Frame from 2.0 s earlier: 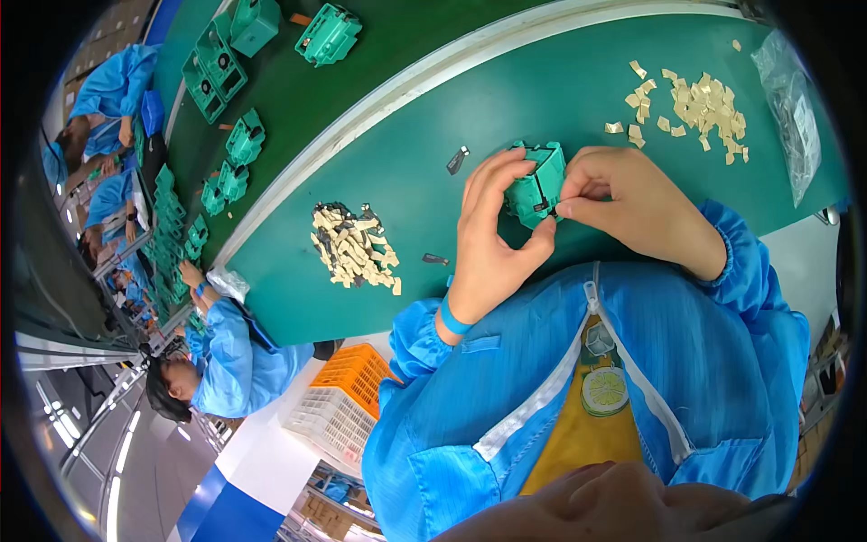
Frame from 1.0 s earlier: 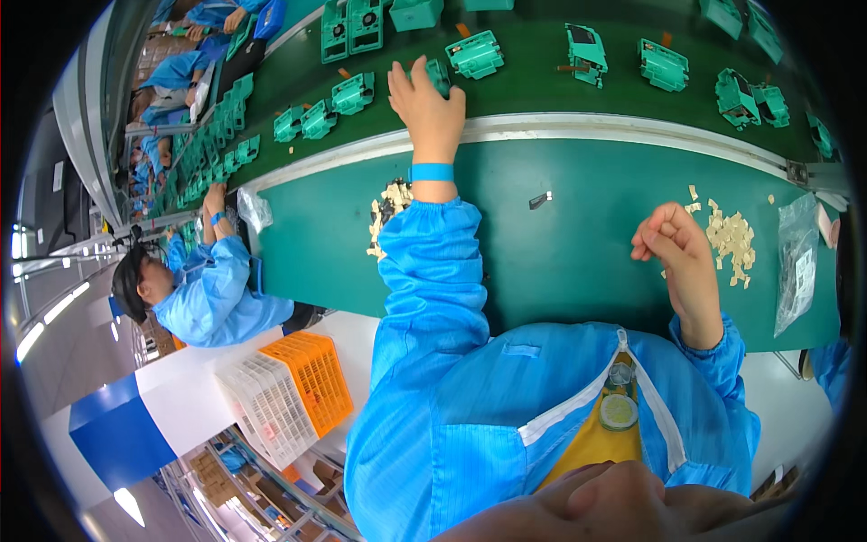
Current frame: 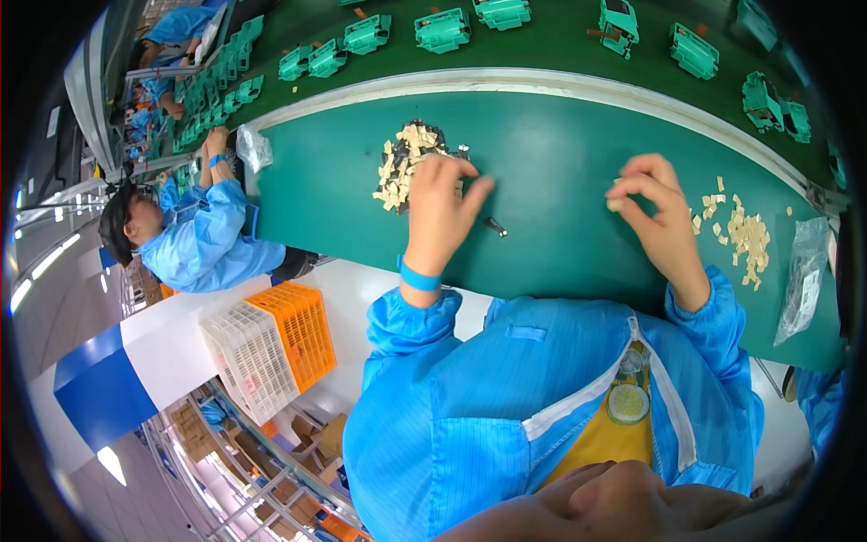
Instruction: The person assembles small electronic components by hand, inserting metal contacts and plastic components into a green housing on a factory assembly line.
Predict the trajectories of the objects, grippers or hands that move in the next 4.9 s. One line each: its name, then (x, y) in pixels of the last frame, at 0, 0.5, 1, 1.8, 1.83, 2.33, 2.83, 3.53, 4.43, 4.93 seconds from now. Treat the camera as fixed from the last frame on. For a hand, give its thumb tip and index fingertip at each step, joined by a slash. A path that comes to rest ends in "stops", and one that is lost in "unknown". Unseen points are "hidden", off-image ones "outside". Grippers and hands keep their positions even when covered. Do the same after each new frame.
small black flex strip: (616, 194) (641, 213) (669, 225) (718, 228) (718, 228) (724, 227) (725, 228) (726, 230) (716, 227) (711, 239)
left hand: (483, 187)/(464, 174) (527, 181)/(526, 172) (651, 233)/(660, 226) (697, 217)/(695, 208) (699, 216)/(696, 208) (703, 209)/(693, 203) (699, 211)/(695, 201) (702, 217)/(689, 208) (704, 230)/(706, 224) (703, 240)/(702, 233)
right hand: (624, 196)/(618, 186) (640, 223)/(656, 202) (673, 237)/(685, 223) (725, 240)/(732, 227) (727, 240)/(734, 227) (734, 240)/(740, 226) (733, 238)/(740, 223) (736, 241)/(742, 225) (730, 240)/(737, 228) (719, 249)/(721, 246)

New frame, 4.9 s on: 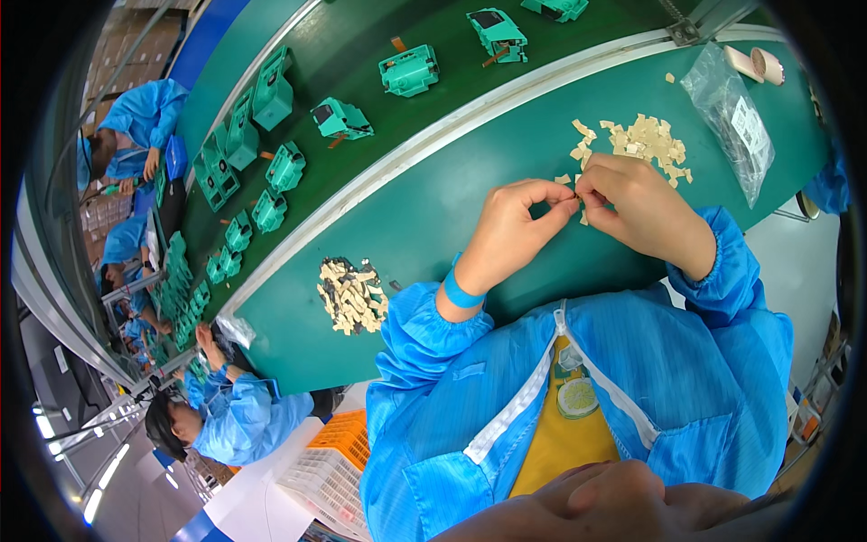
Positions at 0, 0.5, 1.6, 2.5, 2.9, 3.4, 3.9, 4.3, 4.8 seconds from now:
green plastic housing: (340, 119) (340, 119) (508, 185) (512, 218) (504, 208) (510, 206) stops
small black flex strip: (578, 198) (543, 175) (542, 146) (556, 184) (552, 205) (559, 210) (557, 213) (555, 213) (550, 210)
left hand: (570, 206)/(569, 197) (533, 184)/(535, 180) (512, 213)/(512, 176) (532, 252)/(512, 186) (525, 240)/(513, 186) (535, 230)/(519, 185) (533, 228)/(518, 188) (532, 228)/(517, 189) (540, 231)/(517, 191)
right hand: (591, 201)/(591, 196) (617, 132)/(623, 131) (552, 155)/(548, 152) (555, 182)/(562, 182) (552, 215)/(557, 210) (556, 217)/(564, 212) (553, 221)/(562, 215) (553, 222)/(562, 216) (554, 213)/(564, 212)

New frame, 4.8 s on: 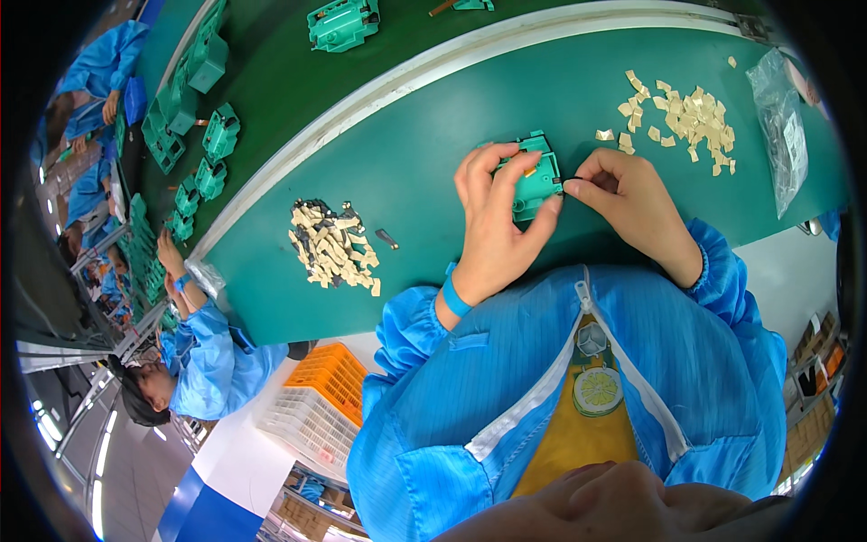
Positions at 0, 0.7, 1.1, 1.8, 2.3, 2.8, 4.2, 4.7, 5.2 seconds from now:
green plastic housing: (532, 176) (530, 207) (526, 204) (437, 166) (211, 142) stops
small black flex strip: (568, 182) (543, 212) (539, 213) hidden hidden hidden hidden hidden hidden
small black flex strip: (386, 238) (386, 238) (386, 238) (386, 238) (386, 238) (398, 231) (562, 169) (575, 146) (574, 151)
left hand: (553, 205)/(534, 155) (535, 228)/(516, 170) (532, 226)/(513, 170) (464, 167)/(431, 122) (310, 135)/(290, 134) (408, 225)/(398, 220) (540, 178)/(545, 167) (554, 156)/(561, 144) (557, 157)/(559, 142)
right hand: (573, 187)/(583, 186) (560, 215)/(566, 214) (555, 217)/(565, 216) (581, 155)/(577, 151) (581, 178)/(580, 177) (540, 200)/(537, 198) (571, 159)/(559, 149) (576, 149)/(578, 136) (581, 148)/(578, 141)

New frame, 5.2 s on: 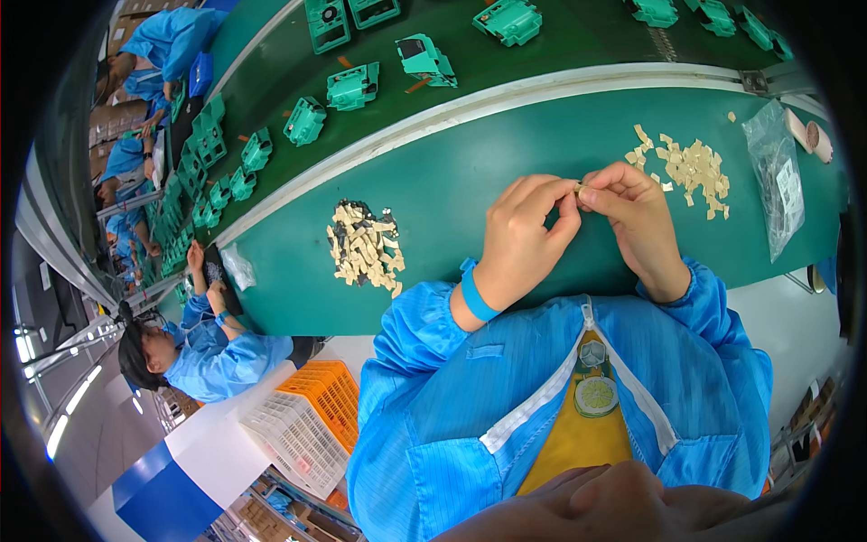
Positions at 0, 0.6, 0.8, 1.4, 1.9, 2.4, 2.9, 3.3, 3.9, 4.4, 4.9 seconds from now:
small black flex strip: (580, 188) (598, 190) (595, 190) (604, 187) (612, 186) (610, 181) (626, 185) (592, 170) (584, 182) (599, 188) (615, 186)
left hand: (570, 197)/(572, 184) (583, 201)/(585, 192) (579, 198)/(582, 192) (591, 197)/(591, 189) (566, 176)/(562, 172) (594, 192)/(594, 185) (595, 184)/(596, 169) (586, 187)/(580, 159) (570, 192)/(575, 185) (583, 199)/(587, 193) (603, 188)/(603, 183)
right hand: (590, 191)/(589, 185) (608, 194)/(611, 186) (603, 196)/(607, 187) (613, 193)/(617, 184) (623, 190)/(622, 182) (623, 187)/(615, 176) (626, 187)/(625, 165) (601, 180)/(597, 170) (593, 190)/(589, 185) (610, 198)/(608, 190) (630, 192)/(628, 185)

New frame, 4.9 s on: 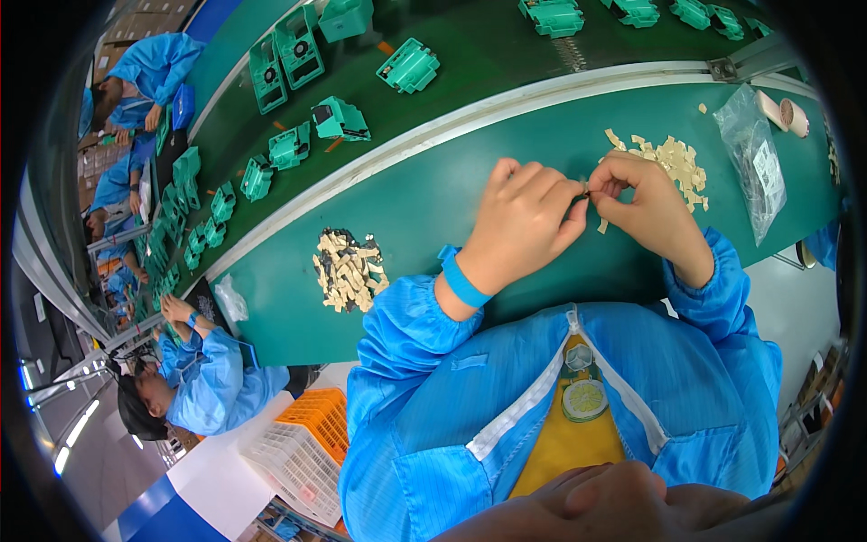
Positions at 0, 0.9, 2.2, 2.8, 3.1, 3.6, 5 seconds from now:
green plastic housing: (340, 119) (340, 119) (441, 142) (531, 210) (519, 196) (525, 195) (528, 192)
small black flex strip: (580, 198) (583, 164) (565, 165) (555, 191) (560, 217) (567, 204) (557, 207)
left hand: (571, 200)/(570, 194) (569, 155)/(569, 190) (449, 173)/(426, 137) (513, 251)/(517, 227) (535, 238)/(529, 195) (536, 222)/(533, 179) (541, 215)/(532, 177)
right hand: (600, 201)/(596, 194) (600, 177)/(594, 166) (573, 167)/(576, 174) (569, 186)/(573, 190) (564, 211)/(572, 211) (563, 207)/(575, 203) (563, 204)/(576, 202)

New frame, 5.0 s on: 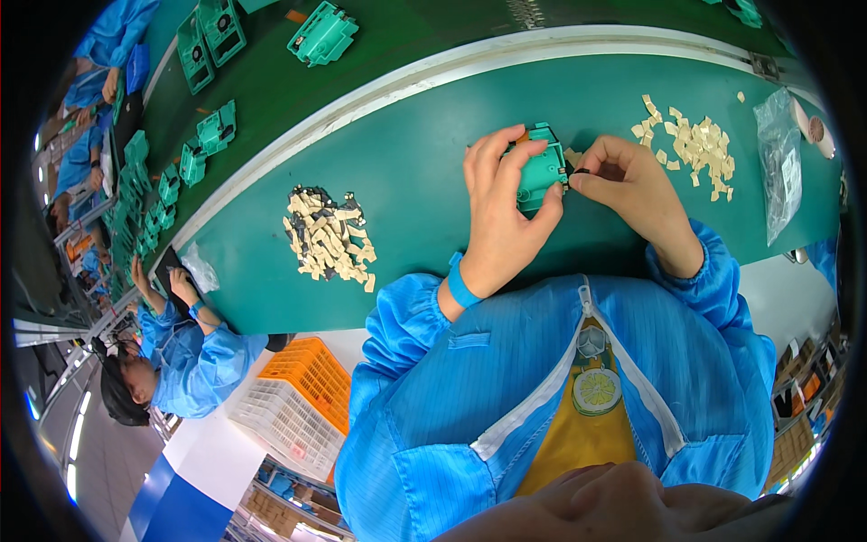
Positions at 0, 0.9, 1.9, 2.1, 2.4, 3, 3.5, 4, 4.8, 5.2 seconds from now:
green plastic housing: (539, 168) (556, 189) (556, 184) (560, 186) (562, 184) (560, 181) (569, 169) (369, 8) (365, 14) (365, 14)
small black flex strip: (568, 182) (559, 210) (557, 206) (561, 210) (565, 209) (560, 206) (563, 181) hidden hidden hidden
small black flex strip: hidden hidden hidden hidden hidden hidden hidden hidden (333, 199) (567, 159)
left hand: (548, 190)/(543, 146) (543, 228)/(540, 158) (544, 219)/(540, 156) (549, 227)/(543, 159) (552, 225)/(546, 158) (548, 219)/(547, 157) (559, 200)/(554, 135) (422, 19)/outside (333, 203)/(330, 200) (552, 146)/(548, 126)
right hand: (576, 180)/(591, 179) (574, 210)/(583, 215) (573, 209)/(581, 212) (576, 211)/(584, 215) (582, 214)/(592, 218) (575, 209)/(587, 213) (582, 180)/(594, 147) (614, 144)/(612, 142) (581, 168)/(583, 167) (578, 167)/(574, 159)

